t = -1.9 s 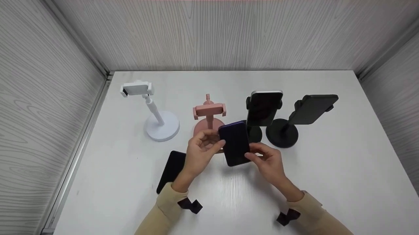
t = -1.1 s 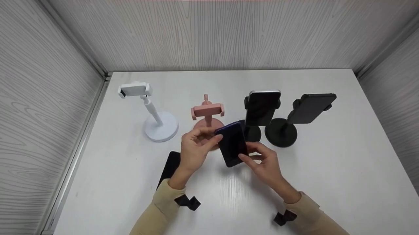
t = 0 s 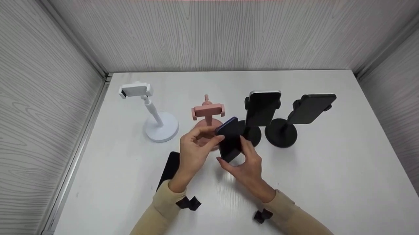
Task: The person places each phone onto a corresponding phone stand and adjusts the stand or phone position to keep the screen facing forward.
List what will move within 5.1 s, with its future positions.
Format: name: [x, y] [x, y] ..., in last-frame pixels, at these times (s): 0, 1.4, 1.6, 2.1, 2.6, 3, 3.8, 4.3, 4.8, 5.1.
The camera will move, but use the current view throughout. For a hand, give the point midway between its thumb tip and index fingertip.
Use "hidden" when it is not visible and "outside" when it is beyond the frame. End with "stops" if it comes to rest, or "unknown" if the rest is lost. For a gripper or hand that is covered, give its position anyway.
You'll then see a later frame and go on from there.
blue-edged smartphone: [229, 139] [214, 130] [209, 127] [207, 123] [209, 120] [209, 119] [209, 118] [212, 116] stops
pink phone stand: [209, 121] [209, 121] [209, 121] [209, 121] [209, 121] [209, 121] [209, 121] [216, 135] stops
left hand: [217, 131] [189, 108] [191, 108] [192, 110] stops
right hand: [225, 143] [208, 134] [204, 132] [201, 128] [205, 123] [207, 121] [209, 119] [210, 118] [213, 116] [213, 115]

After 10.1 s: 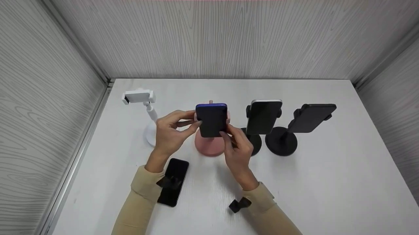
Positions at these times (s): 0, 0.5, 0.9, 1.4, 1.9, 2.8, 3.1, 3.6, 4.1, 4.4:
left hand: [196, 115] [197, 115] [199, 114] [200, 114] [199, 113] [176, 117] [169, 123] [161, 138] [162, 154] [165, 161]
right hand: [221, 125] [222, 125] [223, 124] [224, 123] [223, 123] [224, 131] [221, 136] [205, 145] [184, 146] [177, 143]

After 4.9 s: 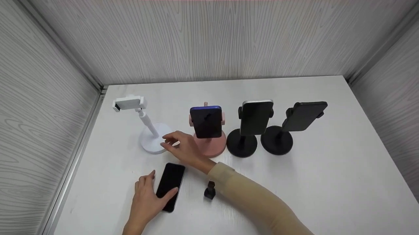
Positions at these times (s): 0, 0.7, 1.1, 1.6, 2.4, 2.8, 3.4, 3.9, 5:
silver-edged black smartphone: [170, 187] [170, 187] [170, 186] [170, 186] [170, 186] [169, 185] [163, 184] [155, 181] [142, 171]
white phone stand: [146, 123] [146, 123] [146, 123] [146, 121] [147, 121] [148, 122] [149, 122] [150, 123] [153, 127]
left hand: [164, 175] [166, 181] [168, 184] [169, 185] [168, 186] [166, 187] [159, 187] [151, 183] [140, 171]
right hand: [160, 138] [152, 124] [148, 120] [144, 119] [144, 119] [145, 120] [146, 120] [148, 121] [150, 124]

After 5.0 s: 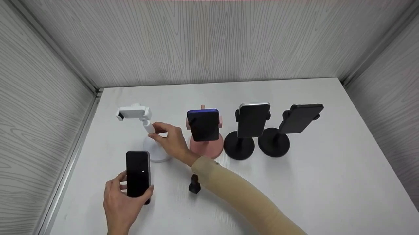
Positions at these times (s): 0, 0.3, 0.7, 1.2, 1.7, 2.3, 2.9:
silver-edged black smartphone: [138, 175] [135, 172] [132, 169] [132, 167] [132, 166] [134, 166] [135, 165]
white phone stand: [150, 130] [151, 130] [153, 132] [155, 133] [156, 134] stops
left hand: [136, 175] [134, 172] [132, 169] [132, 166] [133, 166] stops
right hand: [147, 127] [148, 129] [149, 130] [152, 131] [154, 132] [156, 133] [160, 134]

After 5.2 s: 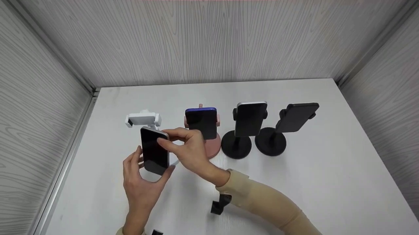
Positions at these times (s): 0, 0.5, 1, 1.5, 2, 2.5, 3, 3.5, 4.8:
silver-edged black smartphone: [155, 151] [153, 152] [149, 150] [144, 144] [146, 139] [143, 136] [141, 136] [141, 135] [144, 132]
left hand: [154, 154] [155, 151] [153, 149] [149, 144] [149, 139] [147, 136] [146, 135] [146, 135] [148, 131]
right hand: [157, 134] [154, 135] [155, 132] [157, 126] [156, 119] [153, 118] [154, 120] [155, 122] [155, 125]

